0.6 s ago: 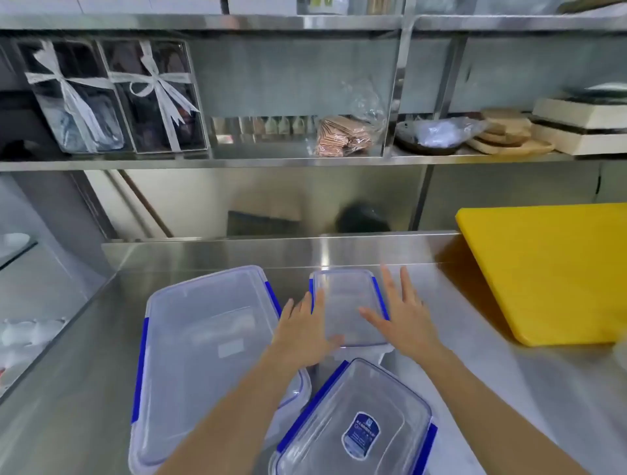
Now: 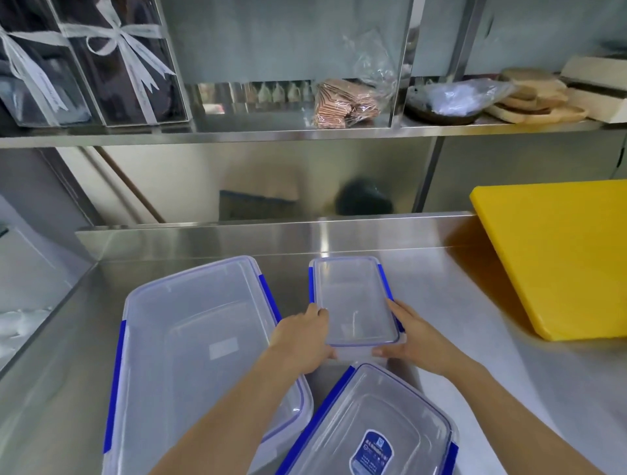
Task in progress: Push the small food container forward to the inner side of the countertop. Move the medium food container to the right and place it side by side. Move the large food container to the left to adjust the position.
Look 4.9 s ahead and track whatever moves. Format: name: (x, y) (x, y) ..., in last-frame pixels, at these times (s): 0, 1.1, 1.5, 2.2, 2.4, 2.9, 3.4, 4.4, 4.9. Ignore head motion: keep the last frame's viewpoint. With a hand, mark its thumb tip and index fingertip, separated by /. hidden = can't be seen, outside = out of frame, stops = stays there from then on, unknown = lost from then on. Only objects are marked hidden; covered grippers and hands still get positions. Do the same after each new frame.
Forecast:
small clear food container with blue clips: (353, 302) (350, 269) stops
medium clear food container with blue label: (372, 441) (372, 441) outside (415, 441) (430, 422) (483, 332) (438, 261) (427, 265) (427, 265)
large clear food container with blue clips: (201, 362) (201, 362) (201, 362) (201, 362) (201, 362) (201, 362) (201, 362) (212, 348) (229, 336)
left hand: (338, 347)/(326, 316) (363, 359)/(342, 330) (374, 393)/(353, 366) outside/(378, 381) outside/(372, 376) (461, 375)/(435, 344) (441, 302)/(393, 266) (155, 349)/(91, 340) (179, 350)/(132, 349)
right hand: (368, 350)/(372, 295) (400, 330)/(425, 328) (415, 447)/(424, 431) outside/(444, 401) outside/(452, 406) (501, 392)/(505, 357) (451, 306)/(459, 272) (258, 447)/(247, 314) (244, 447)/(254, 331)

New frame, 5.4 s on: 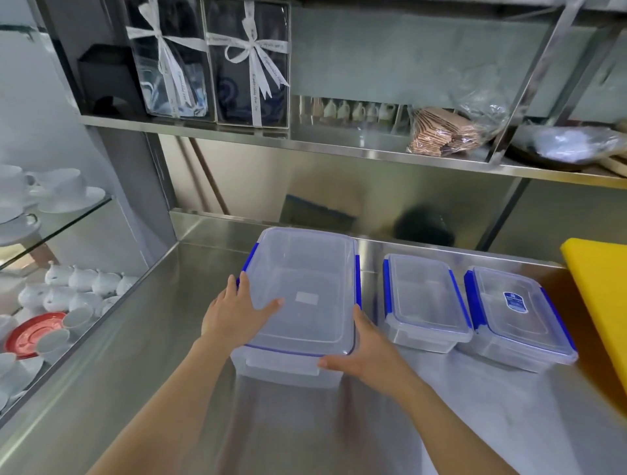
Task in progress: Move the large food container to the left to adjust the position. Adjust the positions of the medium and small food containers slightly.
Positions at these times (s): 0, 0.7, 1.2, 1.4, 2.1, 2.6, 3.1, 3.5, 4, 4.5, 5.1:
small clear food container with blue clips: (425, 299) (425, 299) (425, 299) (425, 299) (423, 296) (398, 293) (386, 290) stops
medium clear food container with blue label: (517, 315) (517, 315) (517, 315) (517, 315) (517, 315) (517, 315) (517, 315) (523, 310) (535, 317) (533, 311) (540, 314)
large clear food container with blue clips: (302, 296) (289, 292) (235, 285) (234, 285) (203, 286) stops
left hand: (281, 295)/(243, 270) (236, 300)/(234, 302) (171, 292)/(173, 293) (170, 287)/(170, 296) (397, 308)/(387, 293) (378, 311)/(371, 287) (365, 309)/(355, 289) (486, 314)/(469, 291) (522, 339)/(494, 311) (518, 333)/(490, 307) (530, 334)/(497, 302)
right hand: (313, 363)/(334, 301) (301, 355)/(325, 301) (224, 345)/(272, 280) (228, 339)/(277, 281) (451, 320)/(467, 325) (414, 316)/(431, 315) (413, 310)/(426, 312) (547, 327)/(577, 327) (566, 342)/(569, 347) (565, 336)/(571, 332) (568, 337)/(577, 346)

